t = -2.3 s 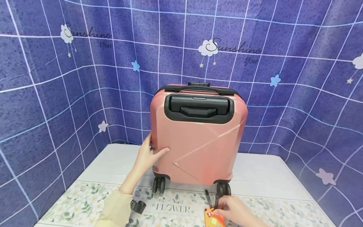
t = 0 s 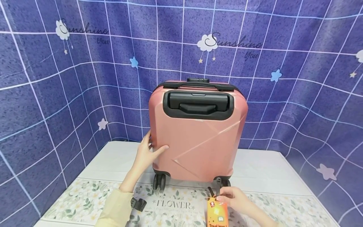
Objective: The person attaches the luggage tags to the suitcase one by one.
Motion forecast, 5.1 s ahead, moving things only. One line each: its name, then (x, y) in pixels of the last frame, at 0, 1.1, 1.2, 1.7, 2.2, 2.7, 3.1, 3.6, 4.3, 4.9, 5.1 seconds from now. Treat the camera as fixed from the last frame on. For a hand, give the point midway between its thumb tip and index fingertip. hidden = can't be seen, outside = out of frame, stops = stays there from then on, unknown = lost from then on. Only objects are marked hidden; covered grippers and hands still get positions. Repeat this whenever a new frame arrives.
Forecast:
orange luggage tag with black strap: (218, 213) (223, 207) (224, 206) (231, 190) (232, 181) (232, 173) (233, 167) (233, 158) (230, 141) (222, 125) (220, 119)
right hand: (214, 199) (220, 193) (221, 191) (228, 177) (231, 168) (232, 158) (234, 154) (234, 145) (233, 125) (223, 108) (220, 102)

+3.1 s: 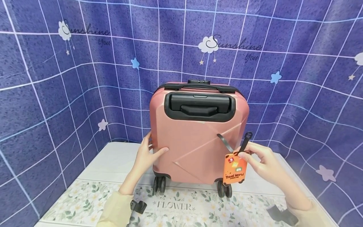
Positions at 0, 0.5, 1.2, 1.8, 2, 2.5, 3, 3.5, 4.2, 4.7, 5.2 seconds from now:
orange luggage tag with black strap: (235, 168) (235, 159) (232, 142) (224, 126) (222, 120) (220, 114) (216, 110) (214, 107) (211, 103) stops
right hand: (235, 155) (236, 146) (235, 126) (224, 109) (221, 104) (219, 97) (215, 93) (210, 88) (205, 85) stops

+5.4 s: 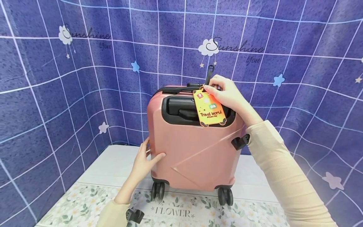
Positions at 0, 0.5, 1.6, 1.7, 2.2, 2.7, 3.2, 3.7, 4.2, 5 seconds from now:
left hand: (153, 145) (153, 145) (142, 130) (141, 127) (137, 112) (143, 98) (157, 83) (175, 74) (187, 72) (189, 84)

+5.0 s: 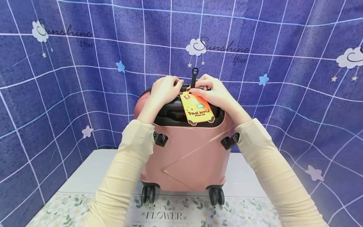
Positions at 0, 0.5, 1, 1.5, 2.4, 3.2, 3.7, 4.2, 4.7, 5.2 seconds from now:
right hand: (188, 91) (188, 90) (187, 90) (190, 89) (190, 86) (190, 85) (193, 76) (189, 70) (188, 73) (187, 77)

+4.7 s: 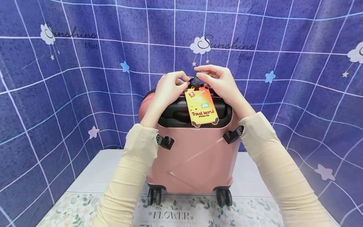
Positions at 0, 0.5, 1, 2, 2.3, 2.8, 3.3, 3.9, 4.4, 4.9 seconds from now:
right hand: (193, 72) (192, 75) (193, 76) (191, 81) (190, 81) (190, 82) (189, 81) (191, 79) stops

